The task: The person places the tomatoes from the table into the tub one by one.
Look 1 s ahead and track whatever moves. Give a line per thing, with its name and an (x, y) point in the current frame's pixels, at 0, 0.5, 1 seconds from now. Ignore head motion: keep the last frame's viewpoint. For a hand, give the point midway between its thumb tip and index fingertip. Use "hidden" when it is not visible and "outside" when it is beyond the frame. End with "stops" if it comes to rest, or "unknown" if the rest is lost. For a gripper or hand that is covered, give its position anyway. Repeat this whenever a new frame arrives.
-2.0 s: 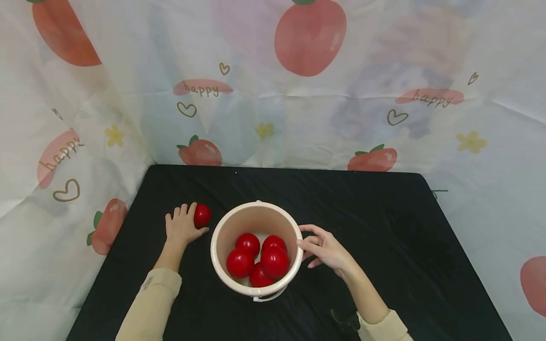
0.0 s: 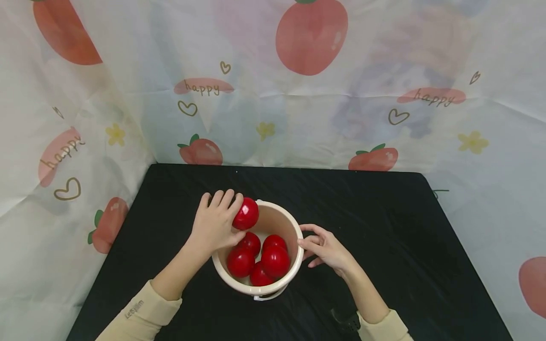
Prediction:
red tomato: (245, 213) (260, 235) (260, 237)
left hand: (251, 212) (267, 234) (267, 235)

